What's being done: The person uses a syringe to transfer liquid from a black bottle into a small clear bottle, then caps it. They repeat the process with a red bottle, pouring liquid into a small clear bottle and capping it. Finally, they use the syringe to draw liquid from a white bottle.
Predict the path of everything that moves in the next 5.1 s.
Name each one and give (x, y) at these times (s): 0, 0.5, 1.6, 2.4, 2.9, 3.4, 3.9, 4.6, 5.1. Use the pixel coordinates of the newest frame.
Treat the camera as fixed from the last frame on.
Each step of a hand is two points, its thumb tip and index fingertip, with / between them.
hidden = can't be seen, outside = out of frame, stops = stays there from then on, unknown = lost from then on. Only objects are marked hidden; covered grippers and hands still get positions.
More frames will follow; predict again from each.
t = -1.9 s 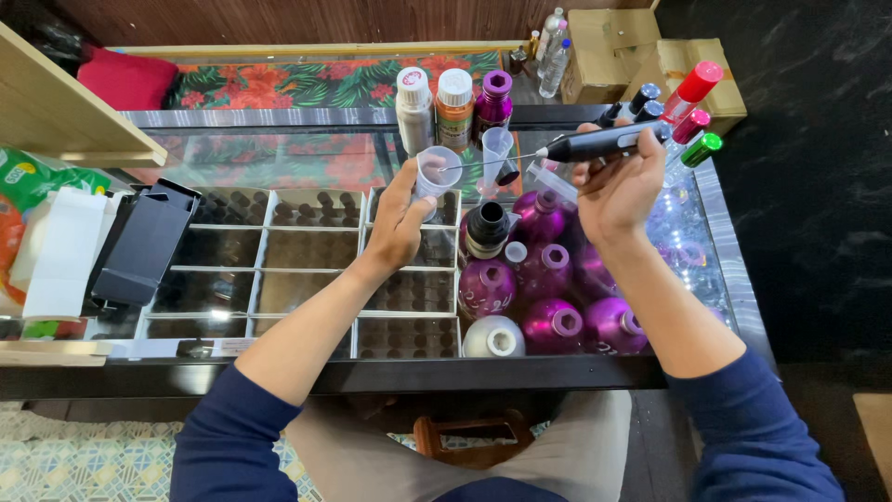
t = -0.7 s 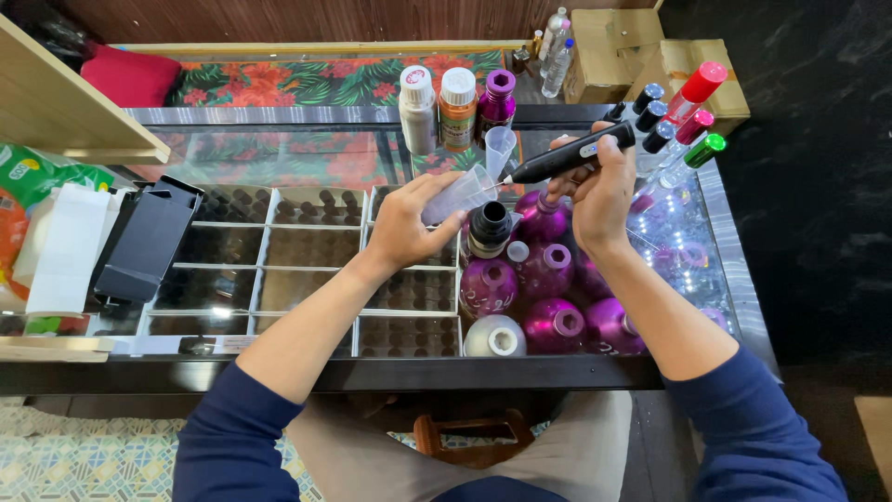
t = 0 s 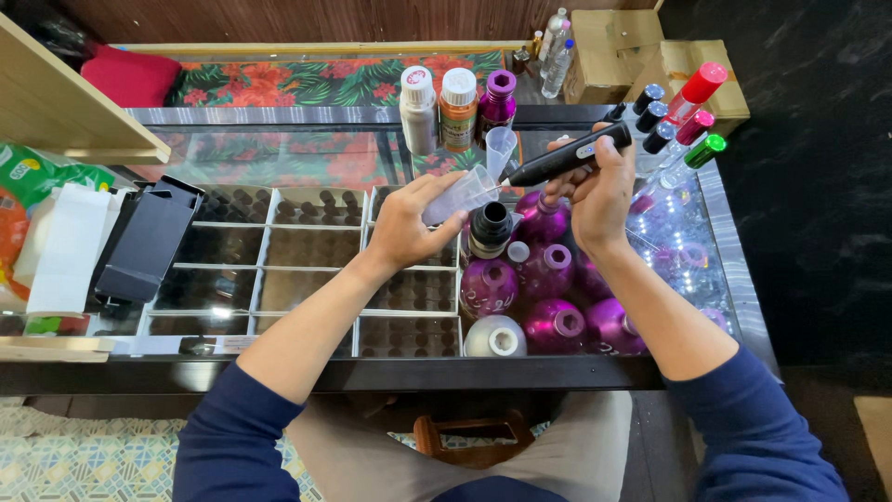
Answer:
large clear plastic measuring cup: (460, 195) (459, 195) (460, 195) (459, 195) (459, 195) (459, 195) (459, 195) (459, 194) (437, 177)
black handheld electric mixer: (566, 156) (566, 155) (565, 156) (565, 156) (565, 156) (565, 156) (564, 156) (570, 150) (610, 136)
left hand: (465, 213)/(465, 174) (465, 213)/(465, 174) (466, 212)/(466, 174) (466, 212)/(466, 173) (466, 213)/(466, 174) (467, 213)/(467, 174) (465, 213)/(465, 174) (466, 212)/(464, 173) (447, 197)/(434, 159)
right hand: (610, 141)/(601, 128) (610, 139)/(601, 127) (608, 141)/(597, 129) (609, 140)/(597, 130) (607, 140)/(596, 131) (608, 140)/(597, 130) (607, 141)/(597, 132) (597, 139)/(604, 118) (659, 129)/(643, 112)

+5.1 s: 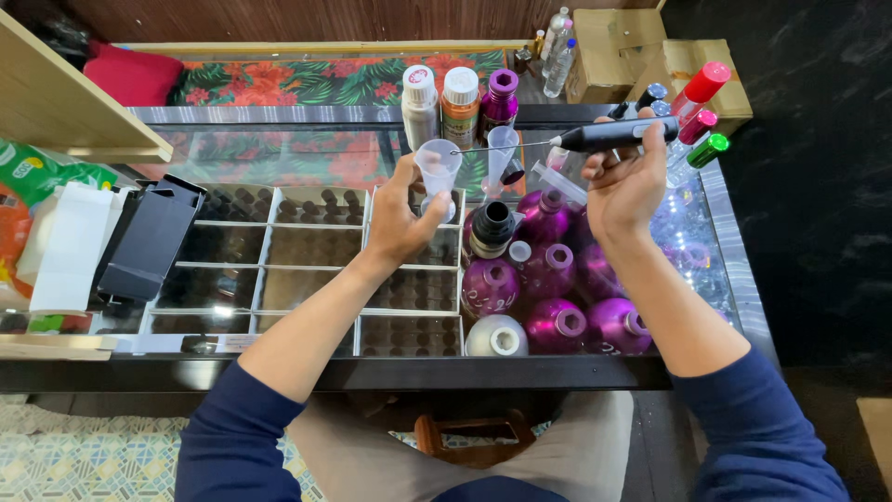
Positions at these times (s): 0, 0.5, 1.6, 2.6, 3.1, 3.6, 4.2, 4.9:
large clear plastic measuring cup: (439, 176) (439, 173) (440, 171) (440, 189) (440, 189) (456, 191) (461, 196) (410, 153)
black handheld electric mixer: (613, 135) (573, 185) hidden hidden hidden hidden hidden hidden
black bottle with gold label: (491, 231) (491, 231) (491, 231) (486, 198) (462, 160) stops
left hand: (449, 196)/(436, 158) (449, 191)/(434, 152) (428, 187)/(395, 171) (443, 217)/(446, 188) (447, 216)/(449, 188) (462, 218)/(461, 184) (470, 221)/(465, 186) (428, 190)/(398, 172)
right hand: (662, 128)/(646, 111) (563, 154)/(558, 123) (520, 234)/(509, 203) (482, 232)/(519, 228) (475, 236)/(474, 193) (508, 265)/(524, 238) (513, 205)/(515, 188) (509, 210)/(505, 194)

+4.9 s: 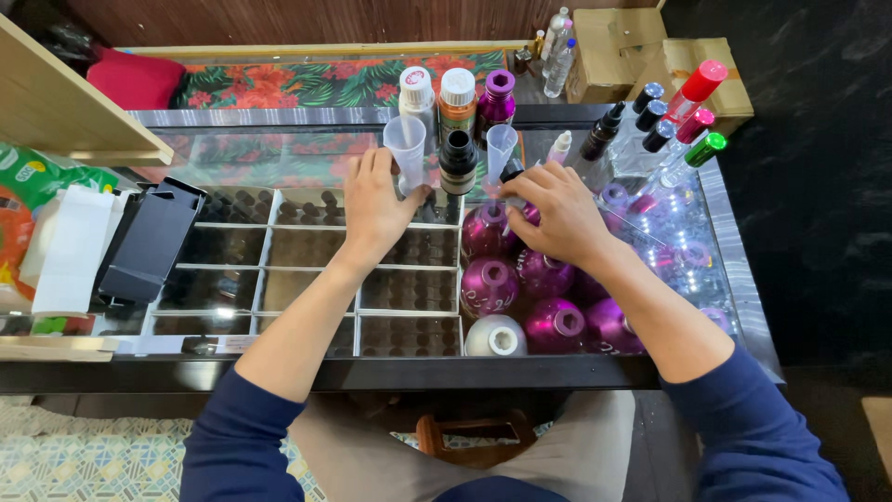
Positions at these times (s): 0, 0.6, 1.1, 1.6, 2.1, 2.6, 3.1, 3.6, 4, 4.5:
black bottle with gold label: (457, 163) (457, 163) (463, 167) (466, 189) (484, 224) (486, 225) stops
left hand: (427, 190)/(397, 172) (458, 205)/(430, 188) (470, 207)/(443, 172) (475, 219)/(455, 175) (494, 250)/(471, 212) (478, 211)/(492, 190) (476, 208)/(491, 197) (477, 212)/(490, 197) (478, 210)/(492, 196) (481, 205)/(502, 196)
right hand: (508, 209)/(503, 194) (504, 206)/(499, 190) (507, 207)/(489, 174) (510, 202)/(502, 191) (496, 204)/(491, 202) (494, 211)/(490, 204) (501, 212)/(497, 185) (526, 203)/(515, 203) (535, 187)/(518, 197) (497, 199)/(487, 188)

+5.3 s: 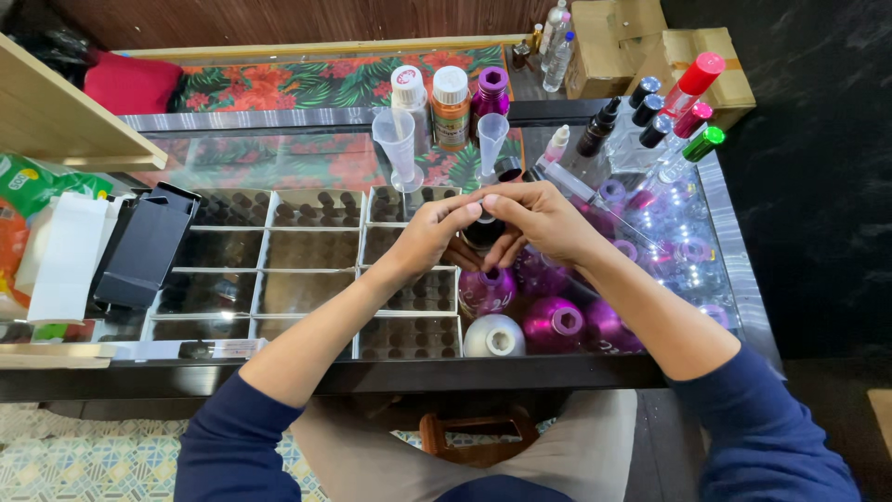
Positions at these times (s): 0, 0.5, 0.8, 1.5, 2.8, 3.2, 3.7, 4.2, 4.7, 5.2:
black screw cap: (509, 176) (509, 176) (518, 181) (535, 155) (523, 190) (488, 208) (485, 210) stops
left hand: (482, 207)/(493, 191) (504, 254)/(497, 187) (496, 252)/(489, 199) stops
right hand: (485, 201)/(465, 195) (510, 184)/(511, 155) (512, 195)/(513, 174) (542, 160)/(528, 137) (526, 203)/(509, 167) (481, 225)/(483, 181) (481, 232)/(486, 198) (483, 233)/(506, 206) (494, 225)/(472, 191) (505, 216)/(477, 198)

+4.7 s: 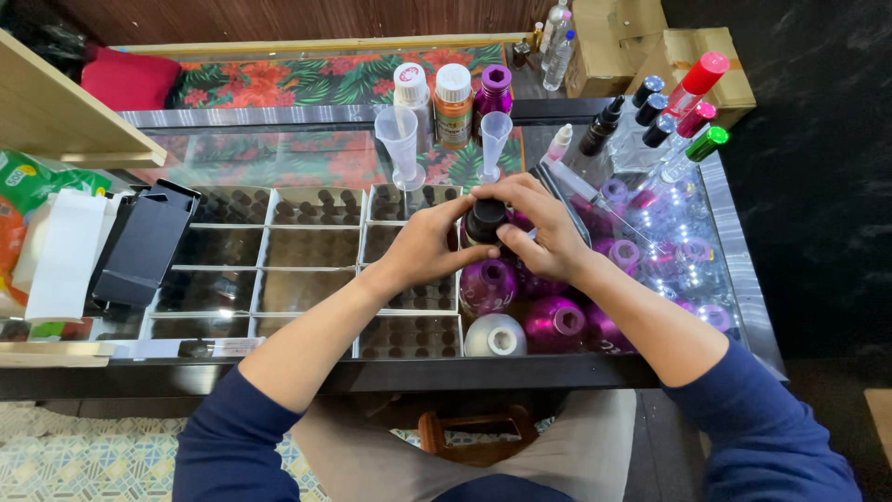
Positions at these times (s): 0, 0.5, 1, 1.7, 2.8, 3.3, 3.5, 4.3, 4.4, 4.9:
black bottle with gold label: (482, 227) (482, 228) (485, 228) (488, 227) (496, 225) (523, 139) (522, 141) (525, 128) (526, 125) (525, 113)
black screw cap: (489, 212) (490, 213) (494, 212) (496, 213) (509, 205) (546, 136) (542, 131) (534, 102) (534, 98) (533, 85)
left hand: (498, 251)/(488, 201) (498, 252)/(491, 197) (494, 252)/(490, 198) (495, 259)/(490, 199) (495, 255)/(491, 187) (485, 231)/(479, 219) (471, 218)/(460, 214) (434, 208)/(412, 203) stops
right hand: (498, 223)/(476, 189) (509, 215)/(481, 196) (487, 226)/(484, 202) (492, 228)/(491, 206) (495, 224)/(496, 189) (541, 147)/(557, 113) (537, 146)/(554, 108) (500, 181)/(520, 157) (503, 179)/(522, 151) (502, 177)/(525, 148)

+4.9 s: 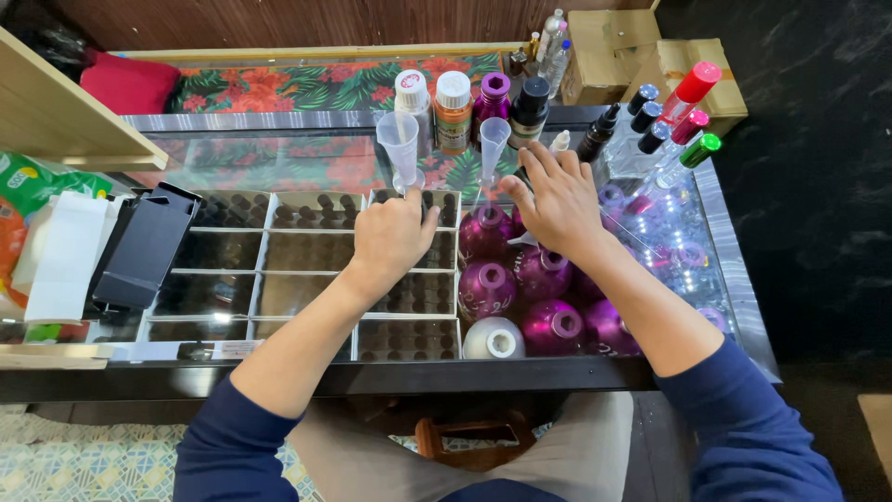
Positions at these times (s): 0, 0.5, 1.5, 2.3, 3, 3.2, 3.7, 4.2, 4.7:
black bottle with gold label: (527, 119) (529, 95) stops
black screw cap: (535, 91) (538, 58) stops
clear spray bottle with red nozzle: (665, 121) (665, 121) (665, 121) (522, 146) (450, 236) (459, 241) (450, 233) (453, 241) (469, 256)
red spray bottle cap: (698, 81) (698, 81) (698, 81) (531, 94) (461, 210) (476, 211) (515, 176) (506, 202) (509, 201)
left hand: (434, 215)/(412, 207) (469, 230)/(470, 221) (492, 249)/(490, 231) (511, 200)/(512, 189) (469, 255)/(467, 216) (475, 258)/(484, 224) (466, 253)/(464, 217) (475, 257)/(469, 217) (483, 279)/(482, 244)
right hand: (502, 182)/(524, 153) (547, 181)/(565, 169) (519, 153)/(547, 121) (513, 108)/(532, 73) (451, 244)/(450, 185) (482, 229)/(468, 172) (509, 188)/(524, 156) (494, 209)/(496, 186) (476, 230)/(513, 258)

